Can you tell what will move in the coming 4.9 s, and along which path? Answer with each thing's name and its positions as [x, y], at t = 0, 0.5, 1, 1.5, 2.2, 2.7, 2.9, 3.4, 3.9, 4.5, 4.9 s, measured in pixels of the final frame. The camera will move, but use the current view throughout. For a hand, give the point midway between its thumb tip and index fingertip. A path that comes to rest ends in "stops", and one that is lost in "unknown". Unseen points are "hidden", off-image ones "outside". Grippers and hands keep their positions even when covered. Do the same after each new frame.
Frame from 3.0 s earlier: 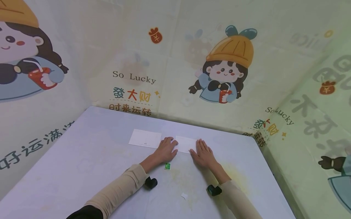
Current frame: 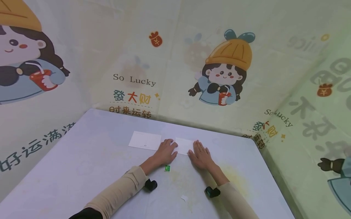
left hand: [177, 150] [177, 150] [177, 150] [175, 149] [172, 151] [171, 154] [171, 154] [171, 156] [167, 155] [155, 153] [147, 149]
right hand: [192, 148] [199, 142] [206, 139] [208, 139] [208, 144] [205, 147] [205, 148] [203, 149] [197, 151] [188, 153] [180, 157]

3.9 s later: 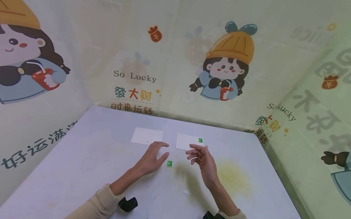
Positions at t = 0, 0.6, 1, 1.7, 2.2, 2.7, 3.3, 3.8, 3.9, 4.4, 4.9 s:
left hand: [168, 151] [156, 149] [149, 146] [138, 139] [135, 137] [133, 135] stops
right hand: [198, 147] [189, 149] [181, 153] [172, 162] [171, 160] [170, 163] stops

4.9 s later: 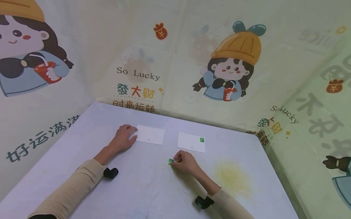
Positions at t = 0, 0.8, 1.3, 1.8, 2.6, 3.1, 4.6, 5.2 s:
green postage stamp: [171, 162] [171, 162] [173, 159] [175, 157] [176, 156] [177, 157] [175, 163] [175, 162]
left hand: [134, 134] [135, 134] [135, 135] [135, 134] [141, 137] [151, 148] [172, 166] [171, 166]
right hand: [172, 164] [173, 164] [175, 162] [178, 161] [179, 160] [180, 162] [177, 169] [173, 170]

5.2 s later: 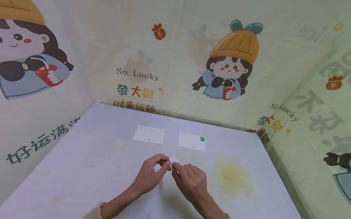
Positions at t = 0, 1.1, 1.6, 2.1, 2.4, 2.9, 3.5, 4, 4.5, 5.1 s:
left hand: [170, 164] [169, 165] [169, 166] [170, 168] [170, 169] [167, 169] [162, 167] stops
right hand: [172, 168] [173, 168] [173, 168] [173, 169] [174, 169] [180, 169] [179, 172] [179, 172] [176, 172] [175, 168]

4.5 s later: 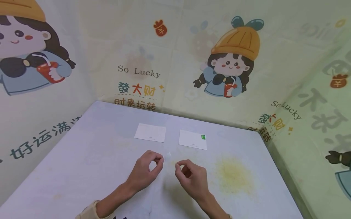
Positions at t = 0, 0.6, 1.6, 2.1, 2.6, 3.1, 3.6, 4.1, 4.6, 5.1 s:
green postage stamp: [167, 156] [169, 159] [171, 161] [171, 158] [171, 157] [172, 155] [172, 157] [171, 168] [171, 172] [171, 166]
left hand: [162, 163] [163, 164] [166, 166] [167, 166] [171, 166] [168, 159] [168, 159] [167, 168] [168, 172] [163, 165]
right hand: [176, 168] [175, 164] [174, 164] [175, 160] [175, 160] [171, 165] [172, 166] [174, 165] [172, 171] [174, 167]

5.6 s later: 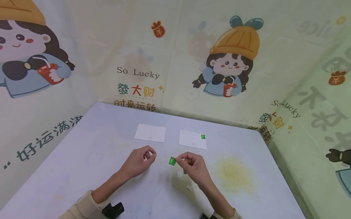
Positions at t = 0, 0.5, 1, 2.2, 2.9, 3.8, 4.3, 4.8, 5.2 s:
green postage stamp: [172, 161] [175, 155] [176, 151] [170, 142] [166, 136] [163, 130] stops
left hand: [154, 158] [150, 149] [147, 144] [140, 133] stops
right hand: [176, 162] [180, 156] [180, 152] [173, 143] [168, 137] [166, 131] stops

